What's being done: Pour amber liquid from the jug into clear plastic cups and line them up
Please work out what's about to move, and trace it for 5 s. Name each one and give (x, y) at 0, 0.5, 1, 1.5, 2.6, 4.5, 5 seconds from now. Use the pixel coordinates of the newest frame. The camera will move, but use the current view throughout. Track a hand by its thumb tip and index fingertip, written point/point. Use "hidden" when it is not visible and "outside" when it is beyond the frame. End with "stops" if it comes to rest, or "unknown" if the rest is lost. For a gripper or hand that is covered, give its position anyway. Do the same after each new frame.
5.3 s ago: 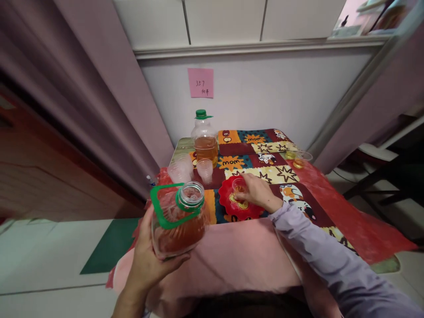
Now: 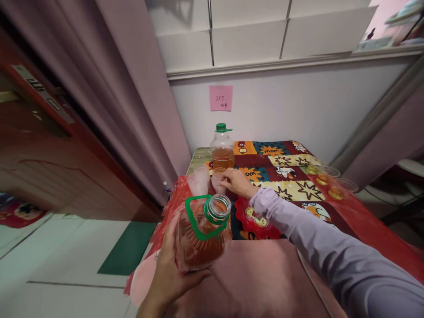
clear plastic cup: (219, 182) (252, 188) (266, 198) (243, 194) (220, 210) stops
pink towel: (252, 281) (252, 281) (252, 281) (252, 281) (268, 277) hidden (247, 282)
left hand: (208, 266)/(175, 215) (210, 264)/(178, 213) (214, 260)/(180, 208) (212, 259)/(179, 209) (208, 259)/(174, 211) stops
right hand: (219, 183)/(220, 182) (255, 190)/(254, 194) (270, 203)/(268, 207) (248, 200)/(245, 204) (318, 206)/(314, 206) unknown

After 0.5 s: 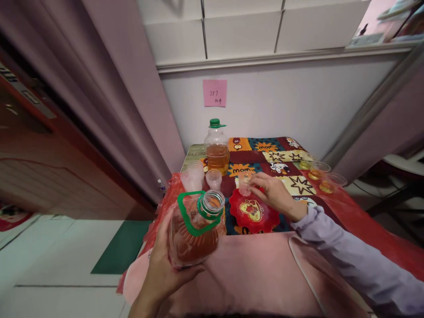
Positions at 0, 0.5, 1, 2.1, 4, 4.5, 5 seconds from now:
open jug with green handle: (197, 231) (195, 229) (194, 229) (187, 230) stops
clear plastic cup: (245, 184) (259, 194) (236, 190) (214, 207) stops
pink towel: (252, 276) (252, 276) (252, 276) (261, 270) hidden (241, 276) (252, 270)
right hand: (248, 186)/(248, 190) (263, 198)/(261, 202) (241, 196)/(239, 200) (308, 200)/(304, 200) unknown

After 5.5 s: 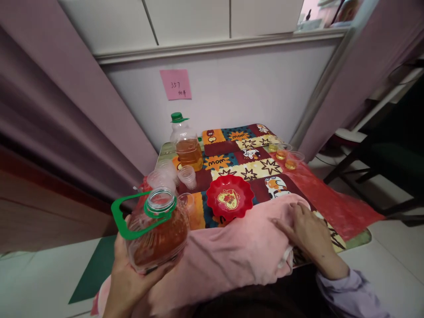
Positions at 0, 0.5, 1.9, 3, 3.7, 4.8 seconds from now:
open jug with green handle: (158, 233) (154, 235) (155, 239) (159, 234) hidden (174, 225)
clear plastic cup: (185, 204) (185, 204) (185, 204) (225, 189) stops
pink towel: (225, 254) (225, 255) (220, 261) stops
left hand: (173, 251)/(131, 219) (170, 252)/(130, 221) (166, 257)/(130, 226) (175, 253)/(129, 218) unknown
right hand: (276, 218)/(287, 208) (295, 216)/(297, 219) (245, 191)/(248, 189) (225, 192)/(224, 175) (246, 183)/(246, 183) (189, 211)/(185, 197)

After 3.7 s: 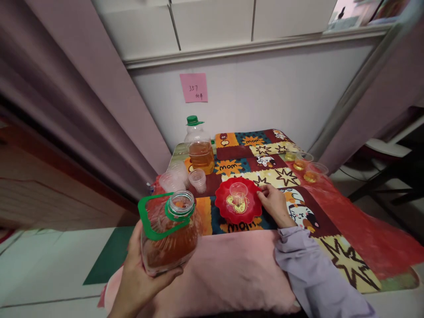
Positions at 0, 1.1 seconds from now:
right hand: (258, 192)/(258, 192) (198, 221)/(194, 204)

